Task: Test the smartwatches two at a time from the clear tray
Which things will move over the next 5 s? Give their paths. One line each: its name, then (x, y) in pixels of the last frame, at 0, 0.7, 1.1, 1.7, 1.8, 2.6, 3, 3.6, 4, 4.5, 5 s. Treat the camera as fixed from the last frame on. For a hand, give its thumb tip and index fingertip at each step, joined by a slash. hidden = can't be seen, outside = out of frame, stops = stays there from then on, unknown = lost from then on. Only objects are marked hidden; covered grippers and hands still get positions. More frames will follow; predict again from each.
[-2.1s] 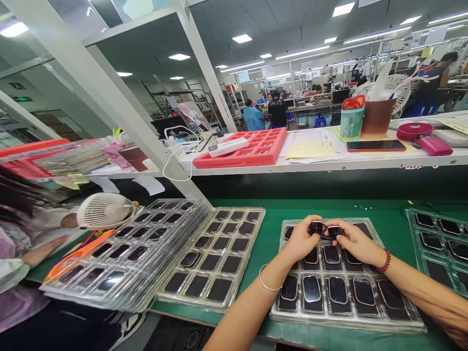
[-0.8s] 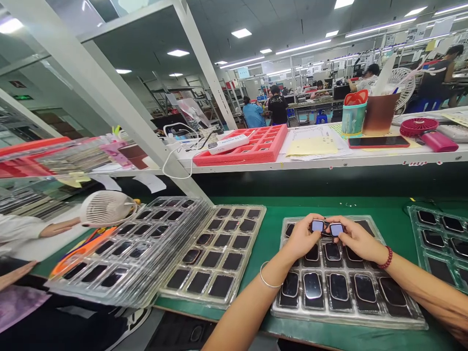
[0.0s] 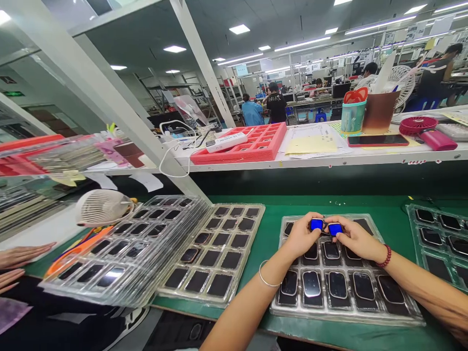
left hand: (318, 232)/(323, 219) (319, 232)/(324, 220) (321, 228)/(323, 221) (320, 223)/(323, 223) (320, 223)/(323, 222) (317, 223)/(325, 216) (319, 226)/(324, 213) stops
right hand: (336, 236)/(324, 223) (337, 239)/(324, 224) (337, 235)/(324, 225) (334, 231)/(325, 231) (334, 232)/(326, 233) (336, 236)/(332, 235) (337, 237)/(329, 231) (336, 234)/(328, 230) (337, 235)/(327, 224) (337, 236)/(327, 223) (338, 236)/(330, 225)

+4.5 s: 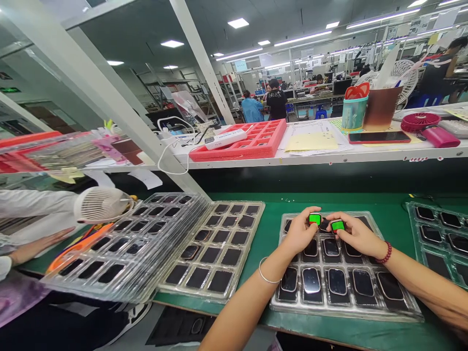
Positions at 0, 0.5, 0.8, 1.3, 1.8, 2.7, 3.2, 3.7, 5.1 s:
square smartwatch body: (314, 218) (316, 219) (317, 218) (316, 219) (315, 219) (307, 207) (315, 215) (318, 220) (319, 223)
square smartwatch body: (337, 225) (339, 226) (339, 226) (338, 223) (338, 223) (344, 209) (339, 215) (338, 222) (339, 225)
left hand: (317, 226)/(321, 210) (318, 225)/(322, 209) (316, 226)/(322, 208) (320, 226)/(322, 209) (318, 228)/(322, 210) (300, 201)/(317, 211) (323, 227)/(319, 209) (324, 229)/(324, 215) (324, 229)/(327, 217)
right hand: (337, 233)/(326, 220) (337, 233)/(330, 222) (337, 234)/(329, 222) (337, 232)/(328, 219) (338, 232)/(329, 219) (349, 205)/(332, 214) (336, 224)/(333, 205) (334, 230)/(329, 217) (335, 230)/(328, 221)

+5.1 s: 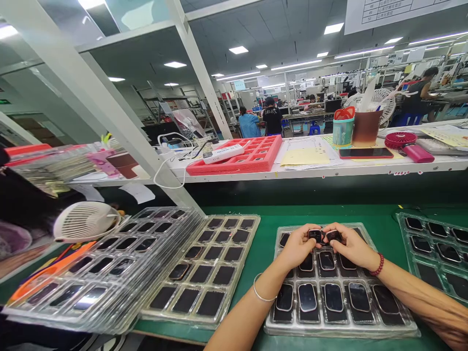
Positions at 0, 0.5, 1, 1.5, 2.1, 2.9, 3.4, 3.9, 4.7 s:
right hand: (330, 243)/(323, 233) (330, 243)/(323, 234) (330, 241)/(324, 235) (332, 243)/(324, 234) (333, 246)/(323, 235) (334, 227)/(324, 223) unknown

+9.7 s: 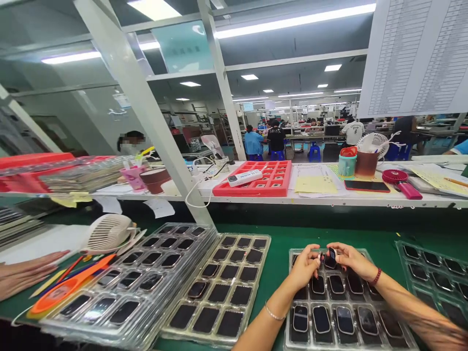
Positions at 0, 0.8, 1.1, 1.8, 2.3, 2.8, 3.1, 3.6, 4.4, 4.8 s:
square smartwatch body: (320, 257) (319, 248) (321, 247) (318, 251) (307, 275) hidden hidden hidden (307, 268) (307, 268)
square smartwatch body: (332, 254) (333, 248) (332, 249) (340, 249) (360, 254) (362, 257) (362, 257) (362, 257) hidden hidden
square smartwatch body: (318, 284) (318, 284) (318, 284) (318, 284) (318, 284) (318, 284) (324, 289) (323, 271) (322, 249) (322, 243)
square smartwatch body: (336, 284) (336, 284) (336, 284) (336, 284) (336, 284) (336, 284) (336, 287) (336, 272) (337, 253) (338, 244)
left hand: (323, 260)/(320, 249) (318, 245)/(318, 241) (319, 246)/(319, 242) (319, 255)/(320, 253) (307, 275)/(310, 273) (320, 291)/(324, 280) (325, 293)/(330, 291) (325, 268)/(330, 267) (328, 253)/(327, 241) (330, 246)/(327, 236)
right hand: (334, 258)/(327, 248) (336, 252)/(327, 242) (335, 251)/(326, 242) (338, 251)/(335, 251) (359, 256)/(356, 259) (338, 285)/(333, 279) (341, 289)/(335, 283) (339, 280)/(335, 280) (332, 252)/(331, 252) (335, 240)/(334, 241)

